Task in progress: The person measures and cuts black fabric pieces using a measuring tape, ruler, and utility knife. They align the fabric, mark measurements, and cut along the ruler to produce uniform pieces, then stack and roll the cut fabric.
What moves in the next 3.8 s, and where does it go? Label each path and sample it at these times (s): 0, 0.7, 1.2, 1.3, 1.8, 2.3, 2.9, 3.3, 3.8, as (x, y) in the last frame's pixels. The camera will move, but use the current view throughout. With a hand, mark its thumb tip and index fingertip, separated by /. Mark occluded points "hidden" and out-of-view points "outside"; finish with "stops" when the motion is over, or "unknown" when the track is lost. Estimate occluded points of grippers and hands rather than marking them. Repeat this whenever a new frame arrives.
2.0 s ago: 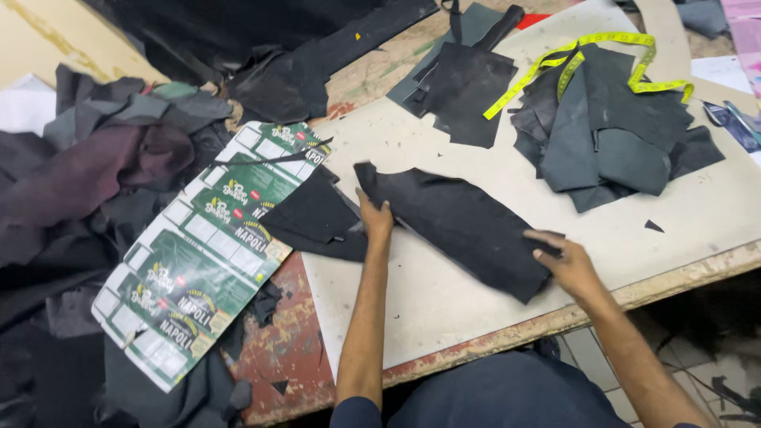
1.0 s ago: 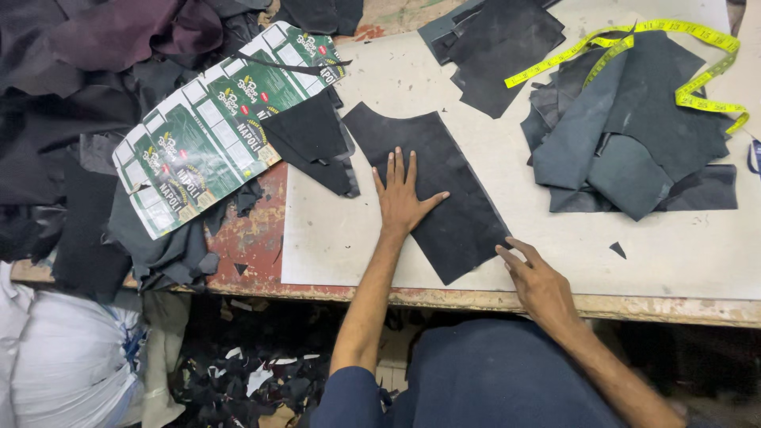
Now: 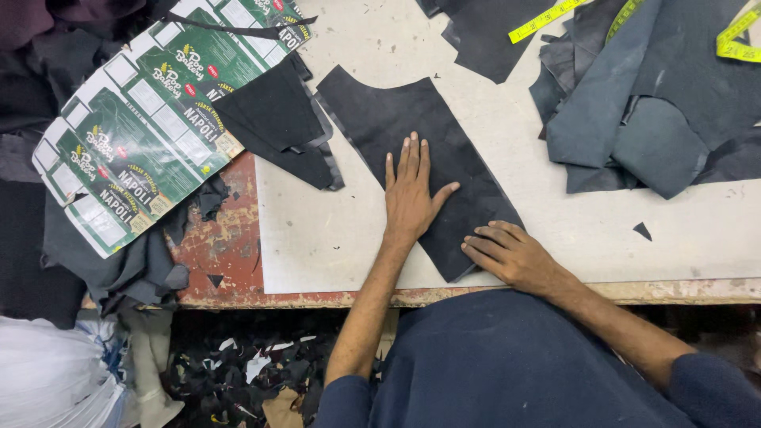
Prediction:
black fabric panel with curved cutout: (422, 170) (435, 168) stops
left hand: (455, 183)/(421, 143) (490, 200)/(446, 135) (446, 165)/(407, 130) (440, 167)/(401, 131) (440, 169)/(400, 133) (426, 168)/(395, 138) (429, 168)/(404, 138) (449, 169)/(425, 137) (457, 174)/(434, 139)
right hand: (480, 258)/(461, 244) (516, 261)/(507, 233) (519, 258)/(509, 236) (521, 259)/(510, 237) (523, 261)/(511, 240) (524, 267)/(515, 246) (589, 305)/(573, 272) (703, 333)/(690, 314) outside

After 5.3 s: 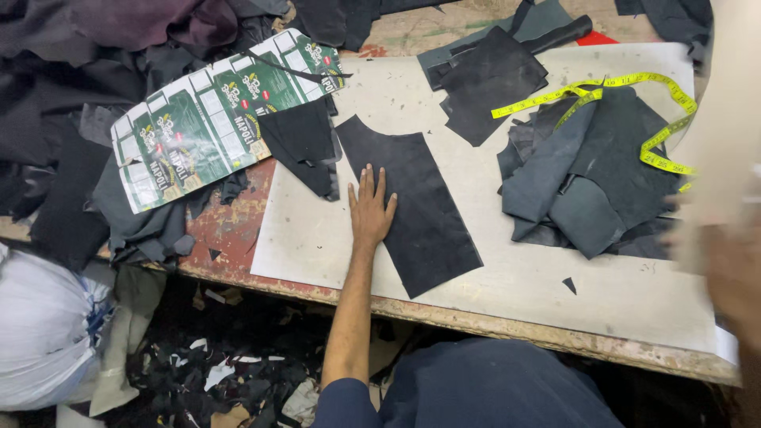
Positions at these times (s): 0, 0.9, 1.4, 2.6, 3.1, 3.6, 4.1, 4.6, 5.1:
yellow and white cardboard ruler: (728, 131) (420, 206) (421, 204) (421, 204) (421, 204) (420, 203) (421, 203) (425, 204) (433, 209)
left hand: (395, 194)/(381, 167) (407, 177)/(395, 152) (407, 176)/(395, 153) (412, 177)/(399, 155) (410, 177)/(397, 155) (410, 177)/(398, 155) (411, 176)/(401, 155) (417, 191)/(398, 161) (427, 190)/(392, 157)
right hand: (702, 219)/(718, 180) (444, 284)/(445, 256) (453, 281)/(454, 264) (458, 278)/(459, 265) (459, 276)/(461, 263) (456, 276)/(458, 263) (456, 274)/(459, 262) (463, 276)/(463, 263) (471, 280)/(472, 267)

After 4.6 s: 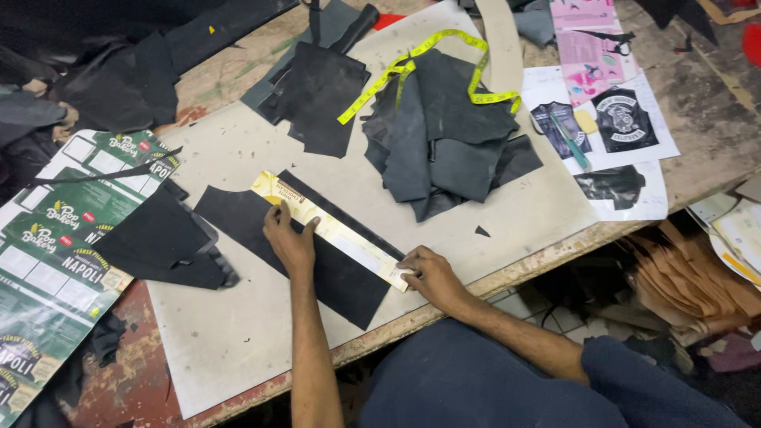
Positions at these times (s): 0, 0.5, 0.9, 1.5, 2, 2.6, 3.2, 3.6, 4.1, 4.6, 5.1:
teal utility knife: (568, 141) (568, 141) (568, 141) (568, 141) (564, 124) (314, 187) (287, 180) (336, 212) (348, 224) (456, 289) (307, 201)
left hand: (318, 223)/(283, 205) (326, 217)/(274, 205) (332, 218)/(281, 203) (345, 222)/(303, 197) (367, 250)/(300, 195) (351, 245)/(285, 195) (343, 248)/(281, 196) (340, 246)/(276, 191) (344, 249)/(312, 196) (348, 253)/(316, 198) (345, 250)/(284, 201)
right hand: (405, 276)/(398, 264) (414, 276)/(408, 263) (415, 276)/(409, 264) (464, 257)/(450, 239) (570, 130)/(582, 129) (311, 196)/(296, 176) (277, 193)/(269, 178) (329, 221)/(315, 204) (342, 235)/(325, 217) (443, 304)/(422, 282) (306, 212)/(291, 193)

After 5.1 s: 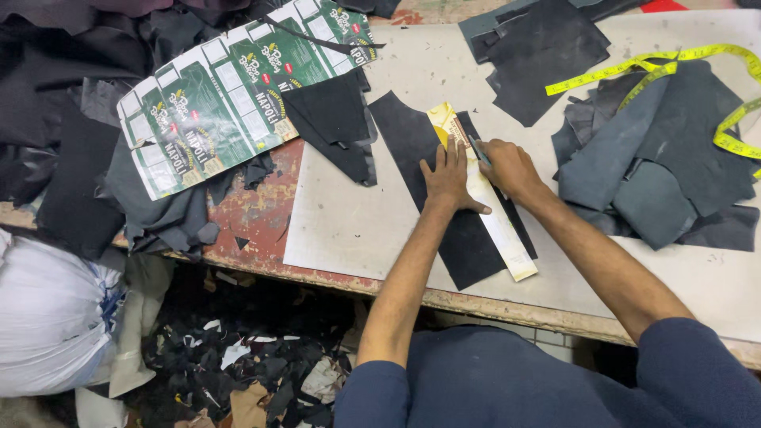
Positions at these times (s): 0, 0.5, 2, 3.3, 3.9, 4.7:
yellow and white cardboard ruler: (483, 193) (480, 190) (481, 195) (491, 200) (479, 190) (617, 123)
teal utility knife: (482, 155) (486, 165) (486, 274) stops
thin black fabric offcut strip: (505, 200) (505, 200) (529, 145) outside hidden hidden
left hand: (486, 217)/(459, 143) (484, 215)/(460, 137) (487, 218)/(449, 143) (499, 219)/(468, 140) (479, 173)/(445, 135) (451, 180)/(438, 143)
right hand: (480, 164)/(476, 140) (488, 176)/(482, 151) (571, 168)/(567, 167) (554, 284)/(575, 250) (507, 268)/(530, 254) (519, 204)/(529, 180)

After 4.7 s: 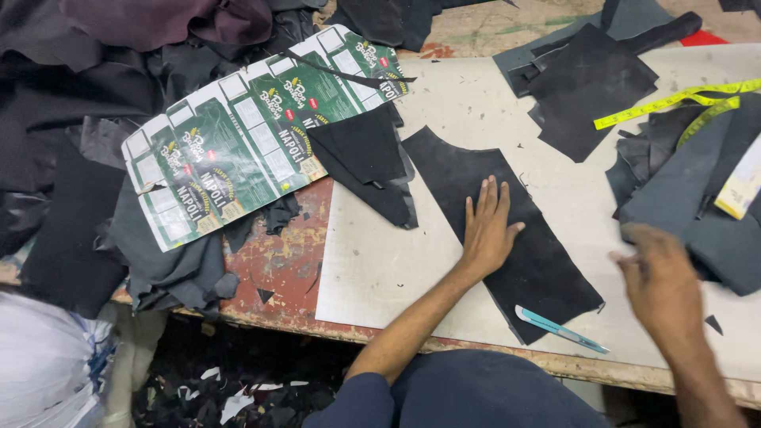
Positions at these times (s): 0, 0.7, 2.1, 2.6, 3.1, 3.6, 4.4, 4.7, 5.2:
long folded black fabric piece: (366, 160) (366, 159) (356, 175) (348, 158) (335, 127) (259, 245) (405, 242) (401, 243) (416, 244)
left hand: (520, 226)/(502, 186) (381, 152)/(376, 148) (251, 82)/(246, 85) (247, 38)/(236, 15) outside (75, 134)/(80, 129) (375, 264)/(352, 260) (415, 289)/(392, 285) (378, 264)/(381, 275)
right hand: (619, 257)/(629, 231) (447, 180)/(443, 154) (436, 199)/(430, 175) (415, 201)/(407, 191) (375, 213)/(389, 201) (389, 334)/(381, 320) (467, 309)/(483, 288) (459, 306)/(464, 293) (487, 289)/(480, 281)

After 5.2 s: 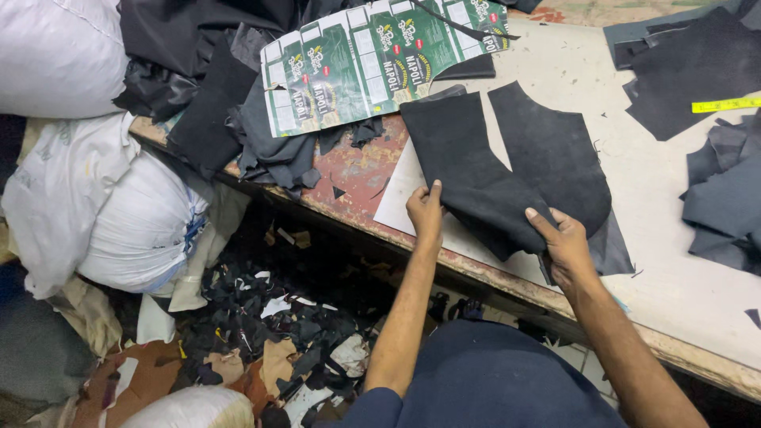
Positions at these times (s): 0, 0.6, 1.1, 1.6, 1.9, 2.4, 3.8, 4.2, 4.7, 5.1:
long folded black fabric piece: (476, 178) (466, 220) (449, 213) (444, 214) (440, 212) (454, 227) (476, 207) (475, 199) stops
left hand: (440, 180)/(438, 193) (453, 228)/(443, 213) (441, 154)/(436, 122) (422, 139)/(418, 119) (423, 129)/(418, 120) (429, 118)/(424, 116) (459, 103)/(464, 100) (464, 91)/(458, 89) (446, 104)/(434, 85) (446, 114)/(423, 106)
right hand: (528, 213)/(525, 211) (507, 285)/(516, 281) (502, 294)/(512, 295) (498, 296)/(503, 297) (494, 301)/(501, 298) (502, 302)/(498, 308) (519, 283)/(523, 299) (519, 279)/(524, 294) (519, 274)/(528, 288) (521, 272)/(535, 283)

